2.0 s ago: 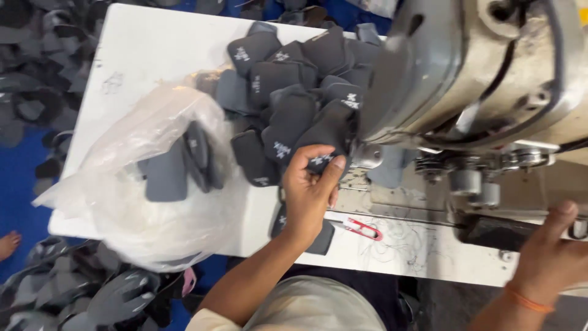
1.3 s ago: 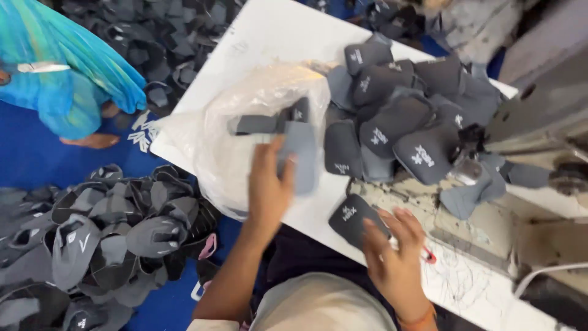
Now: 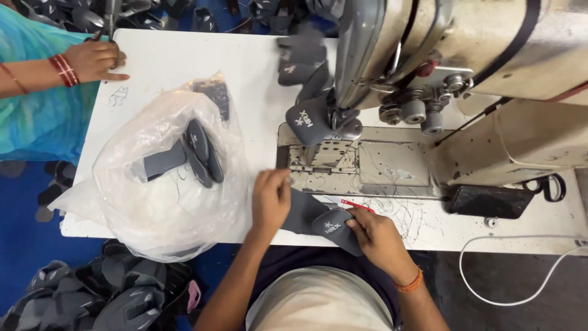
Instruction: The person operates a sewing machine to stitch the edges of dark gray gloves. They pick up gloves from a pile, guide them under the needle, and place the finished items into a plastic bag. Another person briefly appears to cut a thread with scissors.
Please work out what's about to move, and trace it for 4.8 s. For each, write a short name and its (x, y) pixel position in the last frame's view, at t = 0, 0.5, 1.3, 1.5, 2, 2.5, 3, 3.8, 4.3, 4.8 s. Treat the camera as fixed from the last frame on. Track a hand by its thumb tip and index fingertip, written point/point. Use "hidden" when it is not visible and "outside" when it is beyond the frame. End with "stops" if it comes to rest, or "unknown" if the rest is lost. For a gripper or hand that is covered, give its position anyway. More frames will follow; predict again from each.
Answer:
dark gray HRX fabric piece: (338, 230) (335, 226) (329, 221) (324, 217) (316, 160) (324, 111) (317, 93) (310, 104) (302, 112) (291, 111)
left hand: (288, 179)/(289, 171) (324, 207)/(323, 195) (339, 215)/(338, 196) (338, 210)/(336, 192) (323, 149)/(319, 137) (319, 100)/(316, 85) (316, 105)/(294, 92) (325, 137)/(317, 132) (321, 145)/(321, 159) (310, 149)/(310, 155)
right hand: (349, 223)/(348, 216) (399, 129)/(404, 119) (353, 213)/(357, 198) (344, 214)/(344, 202) (338, 164)/(339, 162) (335, 119)/(346, 126) (330, 132)/(337, 135) (442, 152)/(451, 149) (333, 161)/(326, 162) (321, 156)/(316, 159)

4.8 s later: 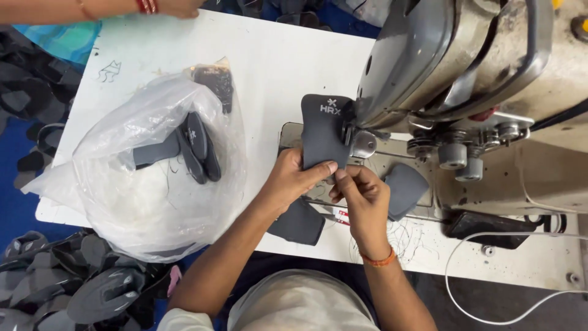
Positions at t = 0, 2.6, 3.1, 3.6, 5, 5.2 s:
dark gray HRX fabric piece: (326, 131) (328, 130) (389, 137) stops
dark gray HRX fabric piece: (156, 151) (156, 151) (170, 123) (338, 207) (332, 131) (335, 130)
left hand: (331, 162)/(330, 168) (337, 161)/(337, 176) (172, 139)/(165, 128) (322, 209)/(322, 194) (331, 140)/(311, 143) (338, 143)/(322, 142)
right hand: (341, 171)/(335, 172) (526, 199)/(519, 209) (327, 218)/(329, 213) (356, 210)/(352, 199) (558, 201)/(568, 196) (547, 207)/outside

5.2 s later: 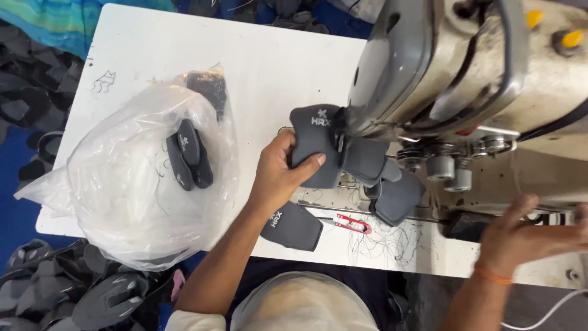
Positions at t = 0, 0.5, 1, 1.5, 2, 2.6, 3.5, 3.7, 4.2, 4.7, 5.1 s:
dark gray HRX fabric piece: (317, 145) (325, 147) (317, 146) (317, 132) (312, 125) (295, 134) (309, 161) (309, 154) (307, 145) (315, 140) (315, 140)
dark gray HRX fabric piece: hidden hidden hidden hidden hidden hidden (178, 166) (178, 166) (178, 166) (178, 149) (292, 229)
left hand: (321, 158)/(304, 157) (326, 135)/(326, 124) (328, 170)/(326, 178) (328, 159)/(323, 163) (322, 150)/(314, 161) (299, 139)/(291, 156) (326, 189)/(337, 207) (327, 180)/(338, 197) (314, 168)/(321, 185) (193, 156)/(184, 150) (282, 206)/(288, 193)
right hand: (534, 212)/(587, 222) (350, 188)/(346, 178) (342, 184)/(333, 185) (335, 173)/(333, 171) (344, 159)/(340, 170) (337, 160)/(336, 171) (339, 166)/(338, 173) (420, 170)/(428, 170) (501, 211)/(546, 213) (394, 211)/(408, 197) (312, 238)/(300, 233)

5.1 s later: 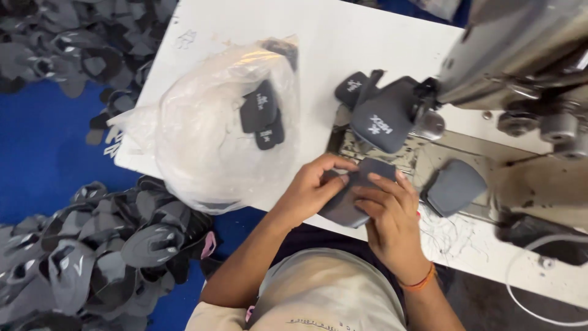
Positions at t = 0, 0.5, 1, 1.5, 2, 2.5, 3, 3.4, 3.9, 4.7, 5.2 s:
dark gray HRX fabric piece: (358, 193) (412, 184) (415, 121) (411, 112) (403, 122) (399, 119) (401, 104) (396, 100) (382, 114) (386, 139) (386, 117)
left hand: (342, 175)/(349, 162) (414, 180)/(416, 163) (408, 100)/(416, 81) (410, 134)/(406, 128) (402, 143)/(398, 135) (403, 149)/(398, 155) (402, 133)/(392, 139) (396, 124)/(386, 140) (388, 125)/(385, 134) (388, 175)/(394, 190) (395, 148)/(400, 170)
right hand: (368, 211)/(361, 201) (420, 192)/(419, 182) (420, 125)/(429, 135) (463, 172)/(472, 157) outside (418, 167)/(407, 161) (408, 151)/(403, 153) (420, 144)/(415, 157) (415, 146)/(414, 153) (411, 159)/(404, 164) (515, 171)/(526, 175)

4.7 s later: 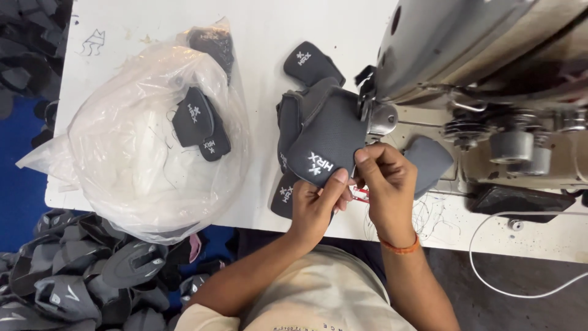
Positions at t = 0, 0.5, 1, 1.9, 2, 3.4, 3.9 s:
dark gray HRX fabric piece: (328, 140) (323, 116) (328, 113) (337, 111) stops
dark gray HRX fabric piece: (192, 117) (192, 117) (192, 117) (360, 198) (367, 208) (333, 109) (327, 112)
left hand: (340, 174)/(350, 186) (341, 146)/(352, 165) (323, 136)/(325, 154) (357, 217)/(353, 182) (375, 211)/(373, 169) (358, 114)/(351, 101) (352, 117)/(347, 104)
right hand: (361, 153)/(356, 158) (466, 152)/(478, 155) (563, 173)/(568, 172) (382, 195)/(381, 183) (382, 204)/(381, 191) (451, 136)/(462, 130) outside

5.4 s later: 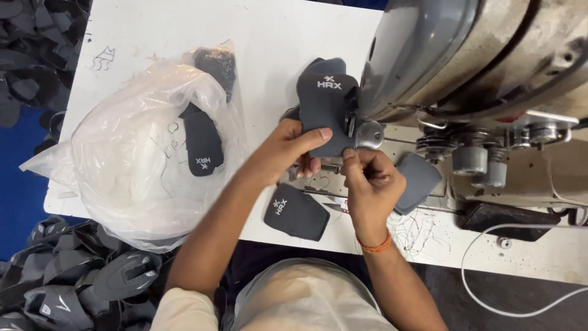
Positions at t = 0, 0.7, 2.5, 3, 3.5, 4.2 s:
dark gray HRX fabric piece: (326, 112) (310, 134) (319, 132) (322, 115) (322, 115) hidden
dark gray HRX fabric piece: (203, 143) (203, 143) (203, 143) (205, 148) (322, 212) (333, 150)
left hand: (327, 133)/(323, 151) (339, 152)/(339, 165) (332, 138)/(322, 151) (216, 167)/(187, 163) (329, 223)/(328, 205) (341, 112)/(337, 97)

